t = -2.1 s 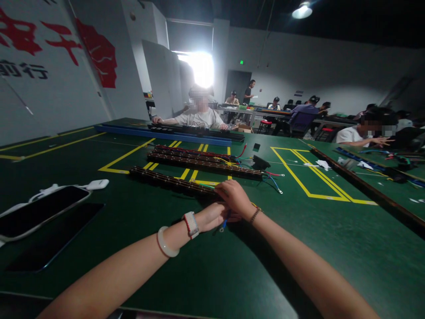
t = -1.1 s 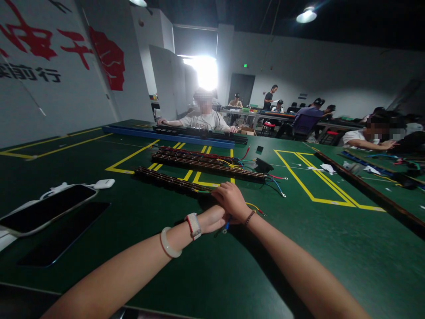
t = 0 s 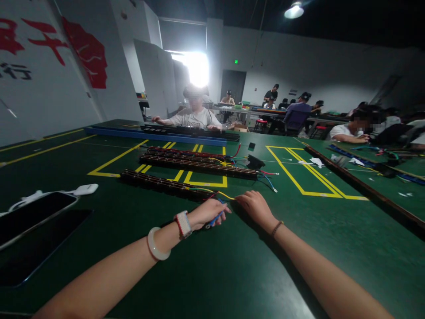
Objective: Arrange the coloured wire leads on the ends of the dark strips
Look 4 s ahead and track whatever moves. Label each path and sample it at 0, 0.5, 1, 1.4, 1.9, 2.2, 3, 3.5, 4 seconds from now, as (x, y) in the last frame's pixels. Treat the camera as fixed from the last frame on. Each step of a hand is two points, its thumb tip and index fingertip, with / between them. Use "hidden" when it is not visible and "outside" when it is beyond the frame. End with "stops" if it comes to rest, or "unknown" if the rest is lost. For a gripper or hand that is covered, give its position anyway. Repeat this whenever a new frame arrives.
blue wire lead with ring terminal: (215, 219) (219, 206) (220, 215) (220, 215) (221, 218) (222, 219) (224, 216) (219, 219) (216, 219)
yellow-green wire lead with ring terminal: (207, 190) (207, 190) (206, 191) (208, 183) (234, 212) (235, 216) (231, 216) (228, 216) (220, 214)
left hand: (229, 205)/(230, 213) (222, 212)/(215, 215) (209, 196)/(209, 198) (216, 187)/(218, 190) (228, 211)/(224, 204) (229, 210)/(224, 215) (233, 202)/(236, 205) (227, 201)/(229, 205) (225, 199)/(233, 208)
right hand: (239, 202)/(236, 201) (238, 200)/(235, 199) (237, 200)/(235, 199) (238, 200)/(235, 198) (238, 200)/(235, 200) (234, 206)/(234, 207) (236, 209)/(230, 207) (232, 209)/(226, 206) (239, 196)/(242, 198)

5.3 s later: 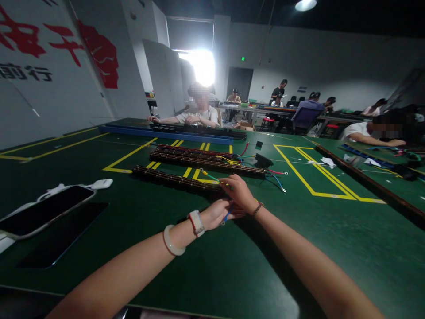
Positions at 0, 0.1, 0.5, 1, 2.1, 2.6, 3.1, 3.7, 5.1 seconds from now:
blue wire lead with ring terminal: (227, 215) (227, 217) (226, 217) (230, 212) (228, 201) (228, 209) (222, 223) (231, 213) (225, 226)
yellow-green wire lead with ring terminal: (212, 177) (208, 182) (205, 186) (208, 194) (208, 194) (217, 205) (227, 216) (242, 216) hidden
yellow wire lead: (252, 198) (253, 199) (253, 199) (253, 199) (234, 193) (234, 193) (236, 197) (234, 197) (229, 196)
left hand: (236, 203)/(243, 203) (237, 204)/(244, 201) (238, 207)/(244, 201) (238, 205)/(241, 206) (231, 209)/(226, 209) (221, 198)/(216, 200) (237, 207)/(226, 214) (237, 200)/(237, 208) (238, 200)/(238, 207)
right hand: (221, 185)/(217, 183) (217, 185)/(213, 184) (213, 191)/(209, 187) (244, 198)/(241, 191) (243, 198)/(241, 197) (243, 198)/(241, 197) (244, 200)/(241, 200) (237, 210)/(239, 205) (237, 212)/(235, 213)

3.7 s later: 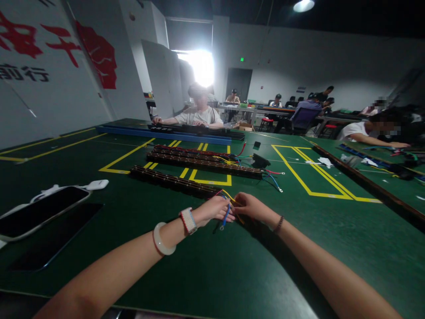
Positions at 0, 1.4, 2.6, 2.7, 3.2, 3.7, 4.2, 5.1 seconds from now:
blue wire lead with ring terminal: (226, 214) (220, 226) (220, 216) (222, 216) (222, 218) (223, 217) (223, 217) (229, 206)
yellow-green wire lead with ring terminal: (238, 216) hidden (225, 214) (228, 214) (233, 215) (216, 180) (202, 186) (206, 186)
right hand: (233, 210)/(235, 205) (232, 212)/(231, 214) (242, 195)/(248, 197) (242, 196)/(245, 193) (236, 210)/(228, 207) (221, 190)/(222, 189) (210, 189)/(212, 191) (241, 199)/(237, 197)

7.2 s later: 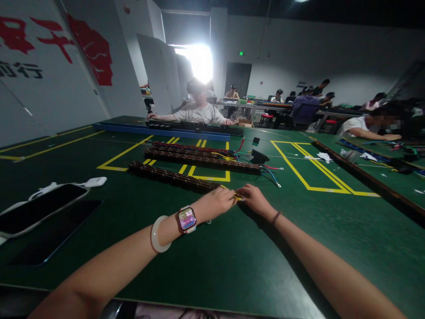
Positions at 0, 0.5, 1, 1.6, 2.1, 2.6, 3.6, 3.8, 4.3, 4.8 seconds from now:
blue wire lead with ring terminal: hidden hidden (224, 211) (227, 220) (223, 218) (216, 216) (222, 212) stops
yellow-green wire lead with ring terminal: (228, 191) (228, 197) hidden hidden (231, 210) (222, 210) (231, 211) (232, 191) (201, 182) (208, 182)
yellow wire lead: (238, 197) (230, 193) (228, 189) (223, 193) (224, 194) (232, 190) (226, 188) stops
left hand: (229, 203)/(234, 201) (226, 204)/(222, 205) (233, 198)/(233, 206) (230, 198)/(235, 200) (230, 197)/(233, 201) (228, 194)/(230, 202) (226, 200)/(236, 199) (227, 203)/(236, 201) (229, 199)/(235, 195) (233, 200)/(237, 202)
right hand: (238, 195)/(236, 194) (231, 204)/(236, 197) (238, 199)/(236, 199) (232, 209)/(227, 209) (232, 210)/(240, 213) (244, 193)/(250, 195) (232, 204)/(224, 202) (228, 191)/(225, 190) (207, 186)/(207, 186) (228, 191)/(226, 184)

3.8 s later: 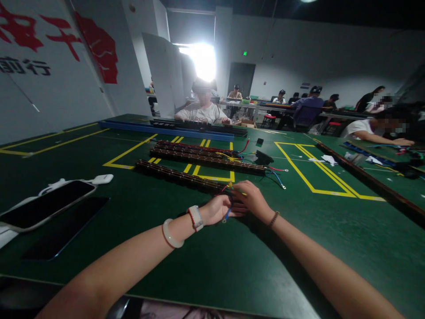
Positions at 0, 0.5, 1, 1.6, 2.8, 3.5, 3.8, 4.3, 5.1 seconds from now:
blue wire lead with ring terminal: (228, 213) (227, 214) (228, 211) (225, 193) (220, 214) (229, 210) (228, 211) (230, 216) (225, 219)
yellow-green wire lead with ring terminal: (237, 191) (205, 182) (213, 182) (213, 182) (231, 209) (241, 212) (238, 209) hidden hidden
left hand: (233, 203)/(242, 201) (234, 199)/(240, 196) (238, 200)/(242, 202) (226, 204)/(225, 207) (232, 200)/(227, 202) (240, 200)/(236, 206) (236, 199)/(235, 205) (238, 196)/(241, 201) (233, 193)/(237, 201)
right hand: (233, 191)/(229, 190) (212, 186)/(212, 186) (233, 191)/(231, 185) (245, 194)/(241, 193) (243, 196)/(240, 195) (237, 205)/(238, 199) (238, 207)/(238, 200) (242, 204)/(237, 203) (232, 215)/(226, 200)

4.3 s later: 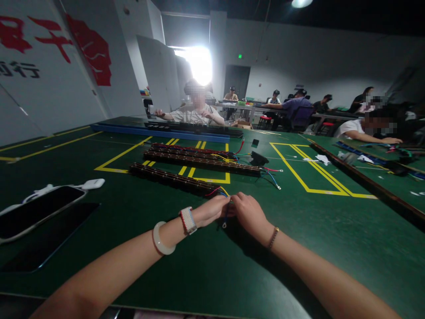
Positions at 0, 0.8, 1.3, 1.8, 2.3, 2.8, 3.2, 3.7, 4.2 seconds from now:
blue wire lead with ring terminal: (225, 218) (221, 222) (223, 216) (222, 216) (222, 215) (216, 217) (217, 213) stops
yellow-green wire lead with ring terminal: hidden hidden (230, 208) (229, 202) (230, 203) (220, 210) (222, 211) (223, 216) (229, 211)
yellow wire lead: (226, 192) (221, 193) (225, 199) (224, 196) (226, 196) (235, 191) (228, 190) stops
right hand: (237, 206)/(232, 205) (227, 218)/(221, 202) (232, 216)/(237, 216) (231, 221)/(232, 206) (243, 211)/(240, 210) (250, 192)/(253, 193) (245, 192)/(249, 190) (231, 208)/(224, 203) (232, 206)/(227, 203)

